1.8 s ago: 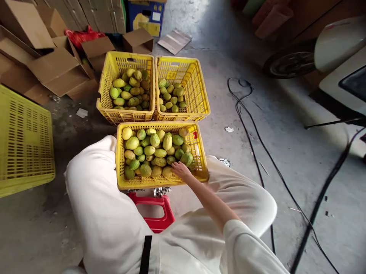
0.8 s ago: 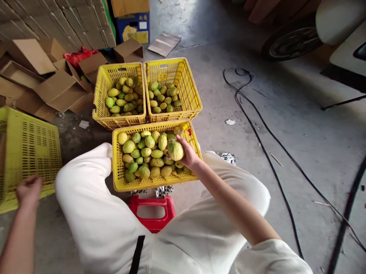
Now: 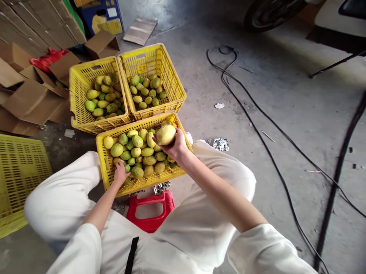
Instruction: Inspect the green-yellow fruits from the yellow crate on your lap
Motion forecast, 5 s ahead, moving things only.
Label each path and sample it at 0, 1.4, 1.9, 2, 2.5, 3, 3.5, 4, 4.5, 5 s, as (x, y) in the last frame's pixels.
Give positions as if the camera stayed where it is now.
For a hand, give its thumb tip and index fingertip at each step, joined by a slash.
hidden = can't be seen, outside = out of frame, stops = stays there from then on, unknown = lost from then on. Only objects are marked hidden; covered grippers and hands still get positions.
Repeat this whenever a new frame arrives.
large yellow-green fruit: (166, 135) (155, 140) (159, 132) (157, 132) (157, 132) (152, 134) (156, 133) (158, 132) (158, 133) (161, 129)
bumpy green fruit: (126, 168) (126, 145) (130, 138) (125, 141) (124, 135) (124, 135) (120, 136) (122, 132) (122, 135) (122, 136)
left hand: (130, 173)/(122, 164) (123, 130)/(131, 135) (123, 133)/(132, 130) (124, 132)/(131, 132) (115, 130)/(124, 125) stops
right hand: (173, 123)/(165, 126) (156, 127)/(147, 130) (162, 121)/(150, 127) (161, 121)/(148, 125) (162, 122)/(149, 125) (155, 128)/(149, 124) (160, 123)/(151, 125) (165, 123)/(155, 120) (161, 123)/(151, 123) (166, 118)/(152, 119)

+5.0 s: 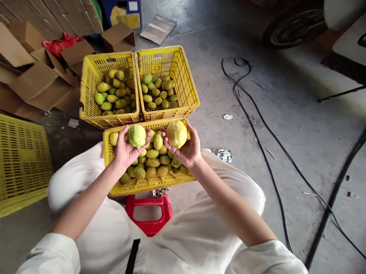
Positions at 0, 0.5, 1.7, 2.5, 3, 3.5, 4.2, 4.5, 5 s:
bumpy green fruit: (136, 136) (135, 133) (141, 138) (138, 134) (140, 134) (137, 136) (137, 135) (144, 135) (142, 137)

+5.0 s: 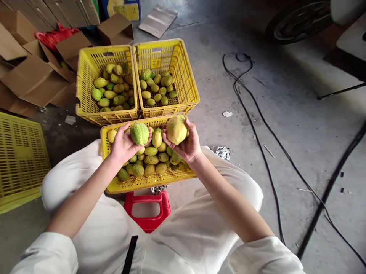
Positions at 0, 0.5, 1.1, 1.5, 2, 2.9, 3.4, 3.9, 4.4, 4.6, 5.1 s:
large yellow-green fruit: (177, 130) (175, 130) (176, 133) (169, 130) (170, 131) (168, 130) (172, 129) (168, 127) (166, 133) (161, 131) (165, 132)
left hand: (131, 123)/(140, 123) (134, 124)/(135, 122) (132, 119)/(136, 123) (130, 123)/(134, 122) (139, 127)/(141, 126) (129, 123)/(133, 123) (135, 126)/(137, 124) (135, 127)/(136, 127) (125, 127)/(134, 125) (126, 125)/(131, 124) (131, 124)/(135, 124)
right hand: (183, 118)/(171, 119) (178, 121)/(170, 121) (180, 118)/(171, 122) (178, 121)/(169, 120) (174, 122)/(168, 122) (177, 120)/(167, 120) (180, 119)/(169, 120) (172, 123)/(168, 120) (167, 126)/(164, 125) (167, 127)/(161, 126) (170, 121)/(165, 124)

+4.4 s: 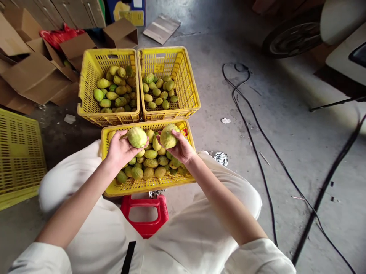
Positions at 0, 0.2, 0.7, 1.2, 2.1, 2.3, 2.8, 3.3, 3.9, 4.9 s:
bumpy green fruit: (137, 138) (136, 134) (136, 137) (140, 139) (137, 137) (138, 133) (138, 140) (137, 136) (144, 136) (139, 139)
left hand: (128, 129)/(137, 127) (129, 127)/(134, 126) (134, 126)/(138, 127) (142, 132)/(141, 130) (137, 126)/(136, 128) (133, 124)/(135, 124) (138, 129)/(143, 128) (135, 124)/(136, 126) (142, 130)/(144, 128) (139, 125)/(144, 128)
right hand: (171, 130)/(167, 129) (170, 131)/(165, 130) (174, 126)/(168, 128) (172, 127)/(169, 127) (174, 127)/(168, 125) (176, 125)/(171, 127) (177, 126)/(169, 124) (173, 128)/(166, 125) (172, 129)/(167, 126) (174, 124)/(164, 126)

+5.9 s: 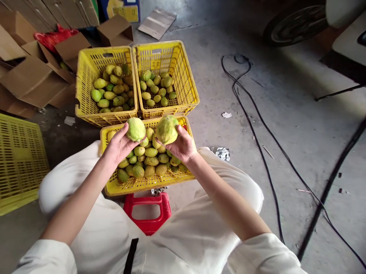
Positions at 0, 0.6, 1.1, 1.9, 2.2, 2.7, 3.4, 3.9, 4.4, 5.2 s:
large yellow-green fruit: (167, 130) (157, 166) (143, 157) (157, 136) (172, 133) (178, 140) (172, 184) (169, 184) (170, 175) (171, 178)
bumpy green fruit: (136, 129) (128, 142) (112, 130) (123, 130) (124, 138) (116, 178) (140, 183) (139, 180) (138, 174) (138, 177)
left hand: (129, 123)/(131, 120) (130, 132)/(125, 133) (101, 125)/(105, 123) (111, 125)/(119, 119) (117, 125)/(125, 126) (111, 170)/(119, 156) (138, 179)/(138, 165) (135, 176)/(136, 162) (131, 175)/(132, 158) (133, 174)/(136, 160)
right hand: (172, 123)/(166, 119) (158, 155)/(155, 157) (147, 146)/(141, 149) (167, 130)/(158, 126) (181, 124)/(169, 121) (185, 133)/(169, 129) (180, 182)/(170, 169) (178, 182)/(168, 162) (180, 176)/(169, 159) (179, 181)/(169, 162)

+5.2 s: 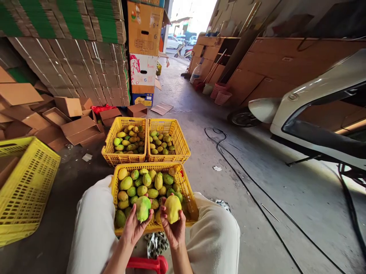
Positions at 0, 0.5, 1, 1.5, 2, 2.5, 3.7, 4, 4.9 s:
large yellow-green fruit: (173, 209) (173, 208) (168, 209) (166, 207) (164, 210) (165, 207) (169, 206) stops
right hand: (179, 209)/(171, 195) (179, 207)/(169, 197) (176, 208)/(169, 203) (173, 207)/(164, 202) (171, 210)/(164, 200) (174, 205)/(166, 192) (176, 204)/(169, 196) (177, 208)/(171, 195) (178, 204)/(169, 194)

